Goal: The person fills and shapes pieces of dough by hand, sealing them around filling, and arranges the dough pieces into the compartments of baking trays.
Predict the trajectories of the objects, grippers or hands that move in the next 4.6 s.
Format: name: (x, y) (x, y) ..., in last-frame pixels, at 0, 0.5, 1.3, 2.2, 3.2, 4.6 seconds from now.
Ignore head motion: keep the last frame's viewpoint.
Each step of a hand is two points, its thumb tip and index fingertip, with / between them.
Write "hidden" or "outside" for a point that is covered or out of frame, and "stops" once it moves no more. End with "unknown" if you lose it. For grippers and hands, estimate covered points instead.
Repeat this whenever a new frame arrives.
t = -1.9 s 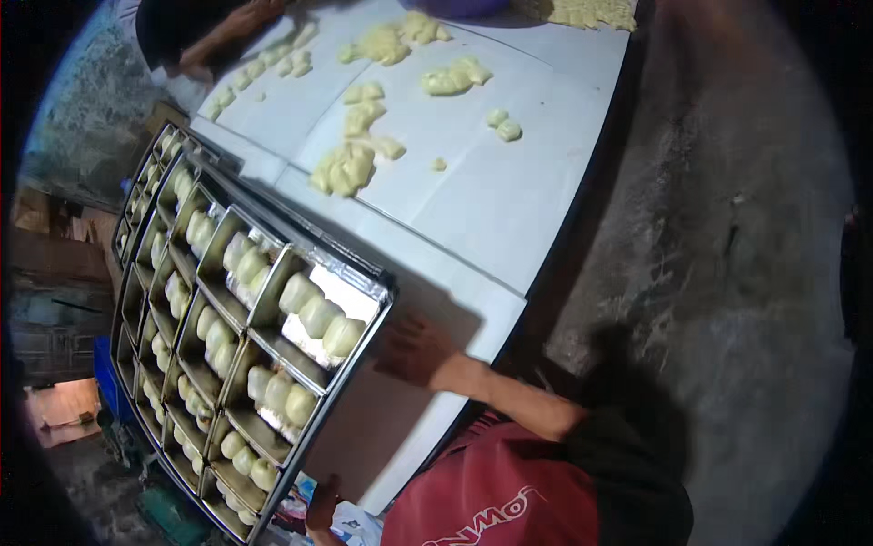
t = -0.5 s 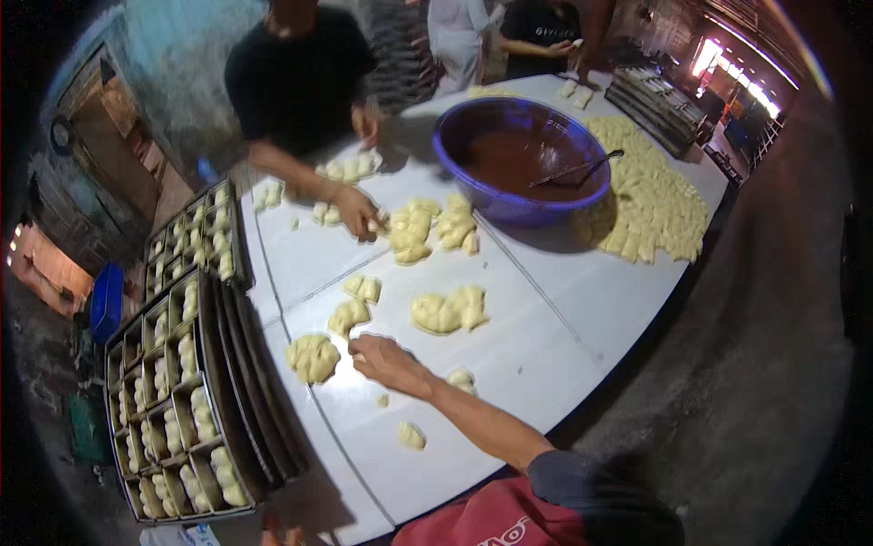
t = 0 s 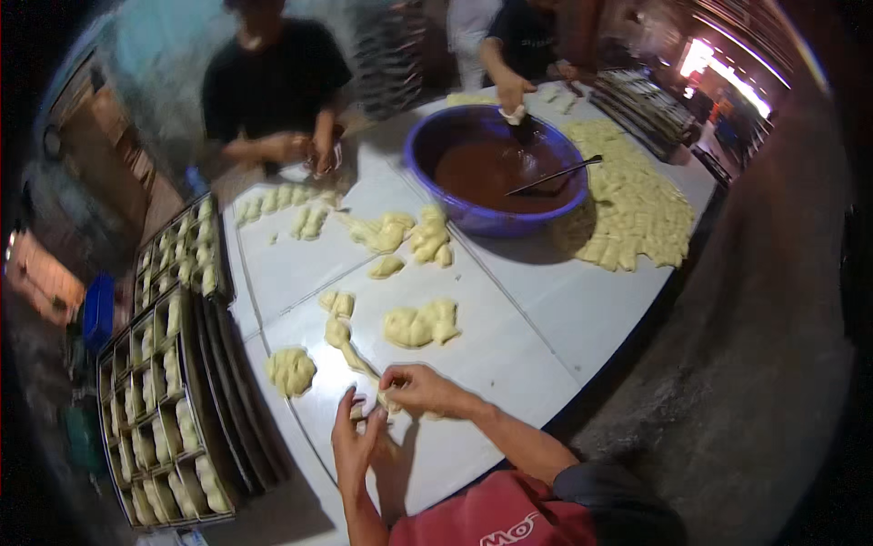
dough piece: (387, 400) (377, 356) (444, 354) (472, 335) (536, 210) (483, 294)
left hand: (379, 413)/(354, 388) (360, 357)/(358, 343) (363, 363)/(361, 347) (464, 349)/(456, 337) (515, 311)/(493, 283) (462, 306)/(473, 304)
right hand: (391, 395)/(386, 391) (375, 360)/(381, 349) (438, 354)/(435, 357) (465, 347)/(460, 335) (540, 201)/(536, 199) (493, 273)/(482, 269)

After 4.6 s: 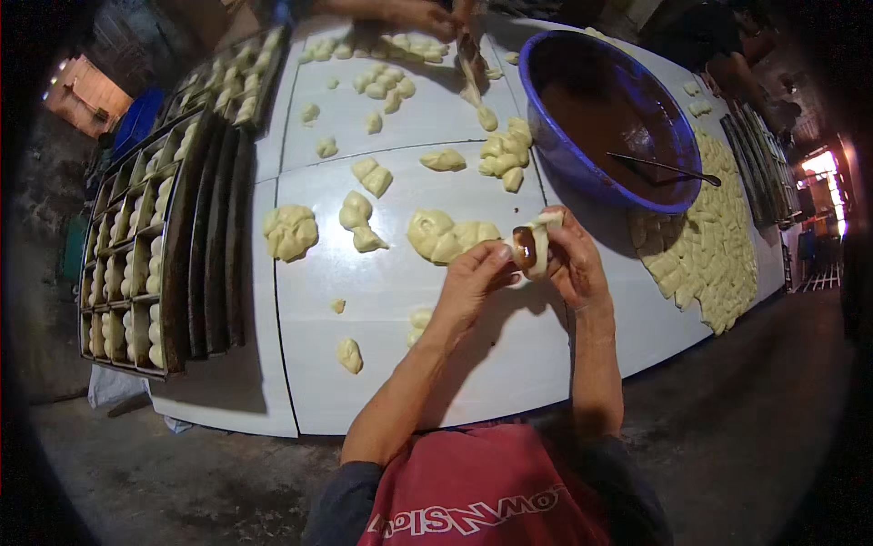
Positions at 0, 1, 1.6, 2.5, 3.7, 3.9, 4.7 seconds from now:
dough piece: (532, 247) (428, 274) (418, 343) (427, 321) (415, 329) (421, 336) (113, 208)
pair of filled dough buns: (419, 326) (419, 326) (419, 326) (419, 326) (420, 355) (423, 354) (115, 213)
left hand: (502, 247)/(514, 249) (428, 278)/(430, 265) (413, 334)/(420, 328) (428, 368)/(404, 343) (437, 379)/(397, 339) (440, 362)/(411, 334) (132, 255)/(73, 226)
right hand: (553, 229)/(543, 218) (433, 303)/(430, 273) (421, 350)/(427, 331) (442, 325)/(419, 308) (429, 334)/(420, 321) (427, 336)/(422, 327) (111, 230)/(119, 199)

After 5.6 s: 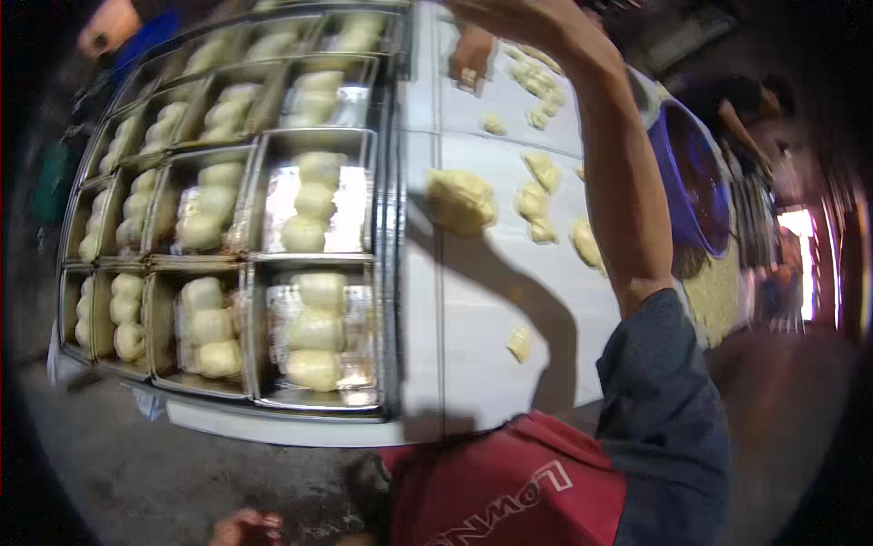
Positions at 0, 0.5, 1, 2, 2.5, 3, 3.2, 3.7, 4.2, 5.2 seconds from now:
dough piece: hidden (601, 263) (615, 269) (648, 310) (683, 302) (674, 222) (670, 221) (677, 265) (625, 286) (626, 315)
left hand: (233, 537)/(246, 507) (575, 311)/(571, 287) (582, 257)/(589, 244) (644, 308)/(636, 300) (689, 320)/(688, 272) (638, 281)/(630, 268) (637, 290)/(629, 279) (667, 264)/(664, 263) (614, 288)/(608, 282) (613, 310)/(612, 301)
right hand: outside (603, 282)/(614, 265) (614, 271)/(614, 264) (649, 306)/(645, 297) (688, 298)/(682, 290) (670, 217)/(666, 213) (666, 224)/(663, 221) (682, 243)/(677, 245) (610, 304)/(621, 278) (621, 302)/(624, 299)

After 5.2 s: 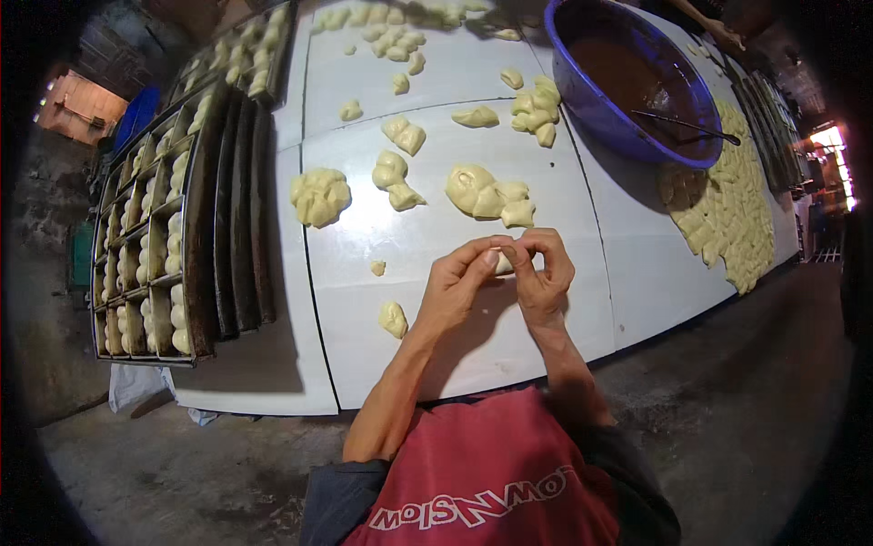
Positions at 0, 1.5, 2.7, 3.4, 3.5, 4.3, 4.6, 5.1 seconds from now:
dough piece: (503, 262) hidden (501, 289) stops
dough piece: hidden (586, 228) (646, 231) (614, 124) (614, 122) (556, 199) (548, 220) (539, 215)
left hand: (499, 258)/(507, 246) (571, 244)/(570, 212) (677, 259)/(653, 183) (591, 219)/(584, 212) (593, 218)/(586, 210) (554, 201)/(551, 192) (550, 193)/(544, 193) (543, 218)/(538, 208)
right hand: (512, 245)/(518, 240) (585, 227)/(581, 211) (660, 219)/(658, 211) (616, 125)/(618, 128) (616, 115)/(617, 121) (557, 212)/(562, 190) (553, 214)/(542, 209) (539, 241)/(538, 215)

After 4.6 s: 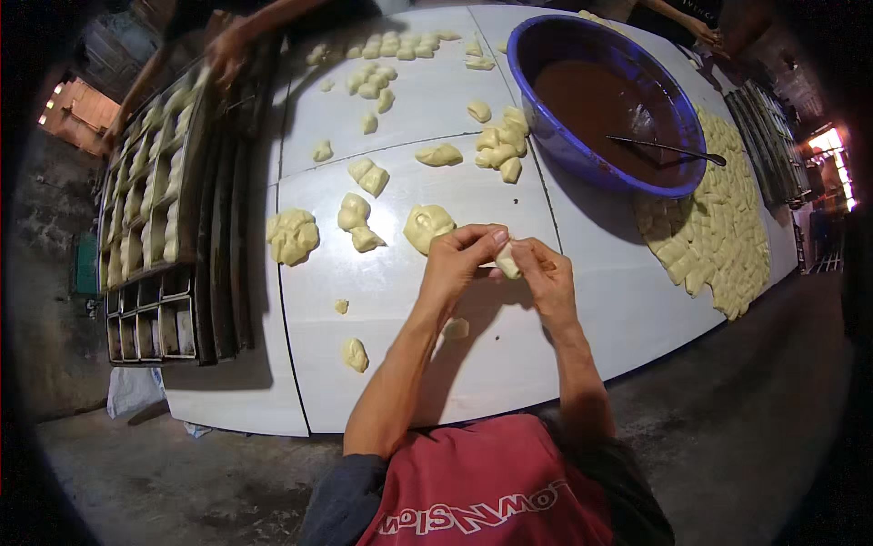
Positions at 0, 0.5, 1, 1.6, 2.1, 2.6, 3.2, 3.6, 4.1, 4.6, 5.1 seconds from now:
dough piece: (507, 259) (497, 256) (465, 287) (455, 313) stops
dough piece: (532, 253) (532, 253) (532, 253) (529, 258) (495, 283) (458, 281) (438, 289) (467, 278) (512, 264) (615, 172) (592, 157)
left hand: (505, 234)/(504, 232) (495, 260)/(495, 248) (466, 282)/(470, 276) (457, 323)/(449, 300) (487, 290)/(485, 280) (358, 309)/(342, 291) (436, 295)/(434, 280) (461, 288)/(457, 277) (512, 269)/(498, 228) (574, 257)/(545, 208) (520, 248)/(518, 236)
right hand: (510, 255)/(501, 249) (494, 283)/(493, 256) (472, 271)/(480, 268) (522, 261)/(530, 243) (507, 278)/(498, 265) (463, 284)/(452, 275) (444, 276)/(434, 279) (476, 284)/(472, 271) (508, 274)/(512, 261) (626, 156)/(622, 155) (585, 155)/(585, 157)

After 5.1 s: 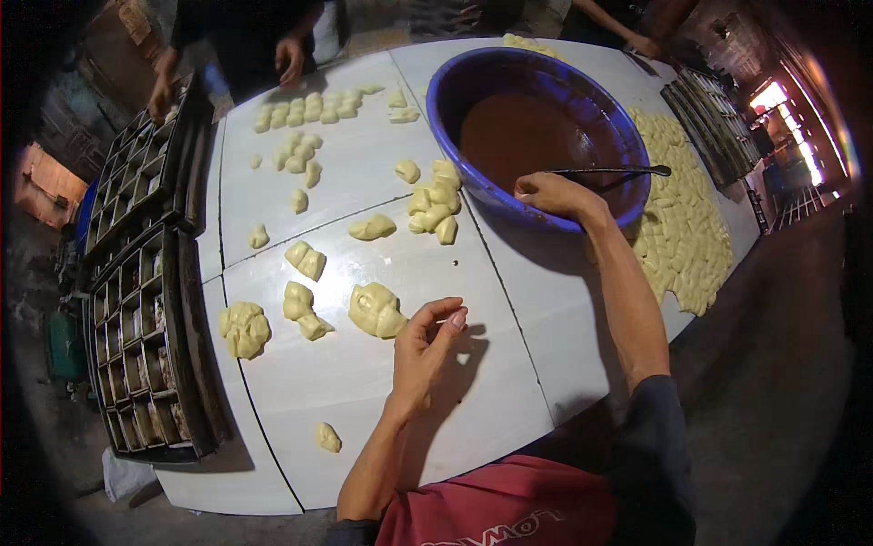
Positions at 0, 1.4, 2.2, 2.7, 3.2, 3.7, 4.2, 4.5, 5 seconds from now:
dough piece: (417, 402) (417, 402) (417, 402) (417, 402) (411, 389) (153, 361) (170, 379) stops
dough piece: (413, 387) (413, 387) (413, 387) (413, 387) (410, 379) (153, 351) (167, 364) stops
dough piece: (527, 199) (423, 319) (420, 350) (410, 370) (409, 370) (150, 345) (164, 350) stops
dough lump: (377, 310) (377, 310) (377, 310) (377, 310) (377, 310) (377, 310) (377, 310) (384, 306) (419, 320)
left hand: (462, 318)/(459, 303) (411, 311)/(417, 302) (416, 356)/(423, 343) (381, 378)/(360, 346) (366, 439)/(343, 402) (269, 477)/(253, 447) (272, 473)/(258, 447) (322, 393)/(318, 367) (386, 304)/(389, 289)
right hand: (519, 199)/(519, 200) (420, 319)/(414, 318) (415, 332)/(427, 332) (414, 371)/(410, 356) (403, 398)/(399, 368) (157, 369)/(155, 341) (187, 333)/(194, 315) (400, 316)/(428, 298) (455, 335)/(455, 323)

